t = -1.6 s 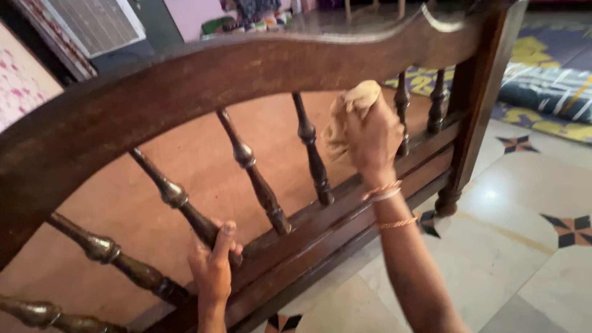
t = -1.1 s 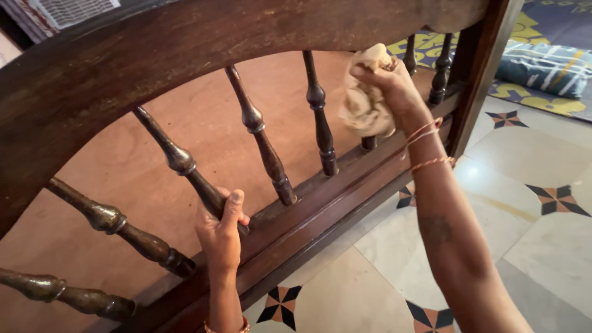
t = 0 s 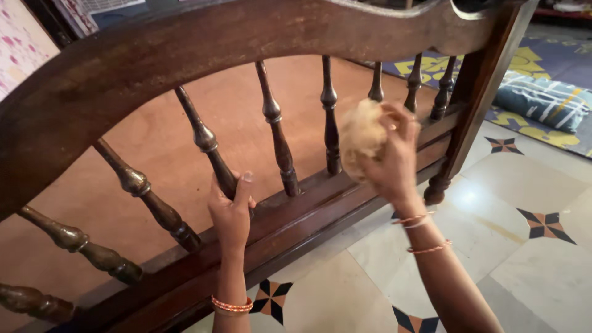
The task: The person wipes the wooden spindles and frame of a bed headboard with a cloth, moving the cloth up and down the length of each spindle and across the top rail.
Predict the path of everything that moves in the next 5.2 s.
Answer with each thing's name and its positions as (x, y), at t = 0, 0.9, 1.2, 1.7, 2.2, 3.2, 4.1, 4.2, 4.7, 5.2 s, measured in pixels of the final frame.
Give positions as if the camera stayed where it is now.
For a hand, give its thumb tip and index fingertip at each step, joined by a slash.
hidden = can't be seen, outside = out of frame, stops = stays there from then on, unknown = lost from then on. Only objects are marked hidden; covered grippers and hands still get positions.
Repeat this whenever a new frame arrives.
beige cleaning cloth: (365, 137) (351, 163) (354, 176) (335, 166) (392, 109) (350, 131) (346, 91) (287, 85) (296, 153) (315, 154)
left hand: (248, 174)/(241, 181) (252, 175)/(245, 183) (254, 177)/(246, 185) (252, 177)/(245, 184) (258, 179)/(251, 187) (302, 192)/(262, 169) (290, 142)/(299, 146) (284, 142)/(296, 142) (269, 145)/(286, 133) (259, 150)/(275, 131)
right hand: (364, 149)/(383, 122) (363, 174)/(358, 151) (361, 194)/(353, 172) (334, 185)/(341, 149) (366, 129)/(410, 98) (325, 135)/(342, 126) (318, 111)/(318, 107) (279, 112)/(291, 90) (287, 165)/(300, 136) (307, 145)/(304, 150)

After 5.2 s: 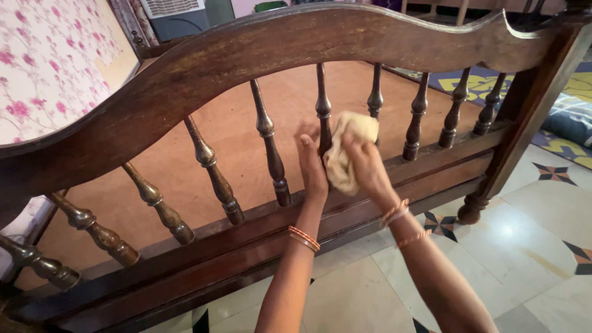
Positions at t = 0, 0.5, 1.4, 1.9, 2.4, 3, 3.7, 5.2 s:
beige cleaning cloth: (349, 148) (338, 158) (350, 164) (404, 120) (383, 122) (386, 160) (360, 89) (353, 177)
left hand: (301, 137)/(315, 124) (305, 141)/(305, 124) (310, 137)/(324, 134) (311, 138)/(335, 139) (307, 138)/(335, 142) (320, 139)/(341, 151) (316, 137)/(330, 143) (323, 141)/(327, 138)
right hand: (343, 138)/(339, 143) (343, 127)/(324, 136) (344, 161)/(337, 169) (426, 97)/(408, 92) (383, 83)/(366, 101) (378, 149)/(374, 149) (349, 96)/(348, 87) (353, 162)/(354, 154)

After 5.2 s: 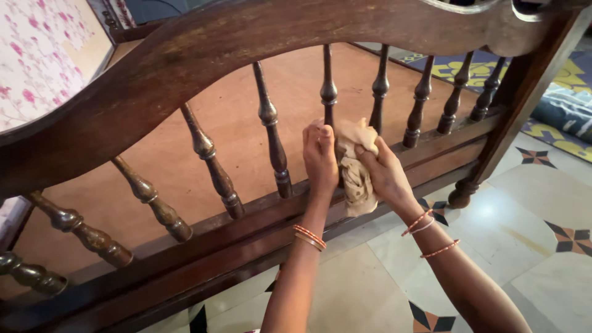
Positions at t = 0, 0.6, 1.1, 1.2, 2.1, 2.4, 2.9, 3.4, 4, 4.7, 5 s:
beige cleaning cloth: (356, 165) (344, 153) (341, 172) (340, 171) (353, 100) (323, 88) (335, 145) (395, 58) (375, 120) (384, 96) (374, 106)
left hand: (326, 128)/(329, 124) (327, 126)/(297, 107) (324, 126)/(317, 110) (323, 127)/(325, 116) (315, 130)/(325, 117) (298, 140)/(299, 110) (300, 147)/(304, 109) (336, 132)/(337, 120) (335, 128)/(339, 136) (333, 126)/(334, 135) (333, 126)/(333, 136)
right hand: (357, 150)/(357, 141) (322, 124)/(317, 113) (336, 129)/(328, 127) (339, 129)/(332, 125) (361, 112)/(366, 88) (315, 119)/(310, 90) (332, 177)/(323, 161) (397, 80)/(394, 61) (366, 141)/(367, 125) (397, 69)/(386, 61) (390, 76)/(371, 88)

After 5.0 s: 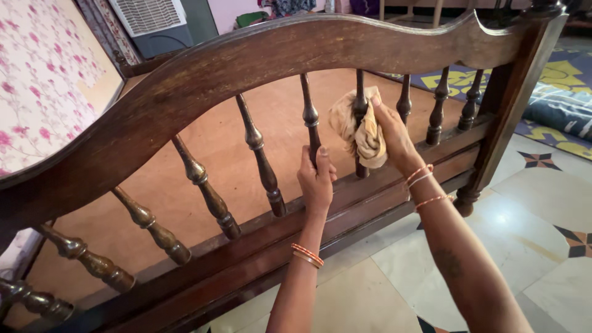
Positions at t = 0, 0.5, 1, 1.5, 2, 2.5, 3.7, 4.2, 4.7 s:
beige cleaning cloth: (363, 128) (369, 154) (379, 159) (437, 103) (409, 111) (415, 106) (403, 98) (401, 109) (405, 134)
left hand: (323, 148)/(325, 157) (333, 156)/(315, 145) (359, 137)/(349, 122) (382, 155)/(360, 144) (383, 159)/(360, 142) stops
right hand: (375, 100)/(359, 110) (370, 152)/(374, 143) (386, 170)/(389, 157) (455, 80)/(469, 77) (389, 136)/(424, 99) (417, 90)/(423, 84) (391, 101)/(419, 85) (386, 121)/(425, 93) (389, 151)/(422, 127)

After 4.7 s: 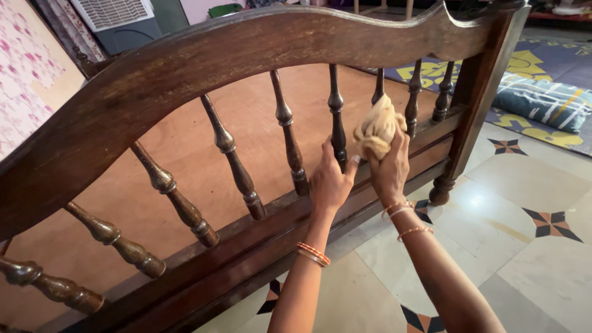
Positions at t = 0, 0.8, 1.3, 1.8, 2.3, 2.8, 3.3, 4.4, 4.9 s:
beige cleaning cloth: (379, 128) (378, 108) (381, 89) (373, 131) (371, 120) (373, 128) (371, 130) (406, 127) (408, 87)
left hand: (357, 158)/(333, 135) (356, 158)/(332, 138) (357, 157)/(333, 134) (352, 157)/(332, 134) (355, 157)/(334, 138) (353, 160)/(335, 144) (360, 156)/(337, 139) (352, 151)/(332, 141) (352, 142)/(346, 137)
right hand: (364, 146)/(396, 120) (376, 128)/(387, 100) (383, 109)/(371, 88) (363, 160)/(352, 137) (384, 135)/(364, 116) (378, 157)/(357, 142) (385, 137)/(356, 123) (428, 139)/(407, 117) (415, 108)/(403, 85)

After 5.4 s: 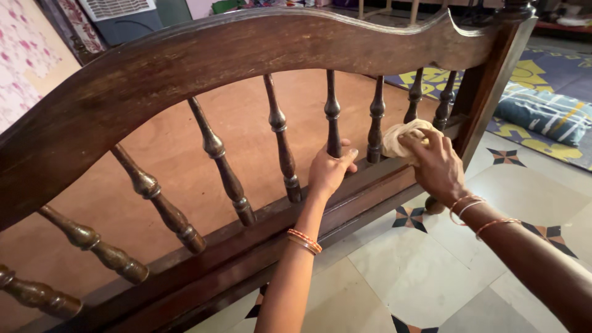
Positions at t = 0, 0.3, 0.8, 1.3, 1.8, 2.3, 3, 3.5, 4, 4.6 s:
beige cleaning cloth: (405, 139) (441, 82) (409, 125) (428, 113) (407, 131) (410, 134) (418, 110) (412, 129) (411, 114) (413, 128)
right hand: (416, 162)/(403, 140) (443, 106)/(452, 75) (421, 151)/(407, 125) (432, 131)/(432, 103) (410, 152)/(404, 131) (422, 150)/(415, 123) (416, 135)/(403, 114) (407, 153)/(393, 133) (407, 137)/(397, 114) (405, 151)/(391, 130)

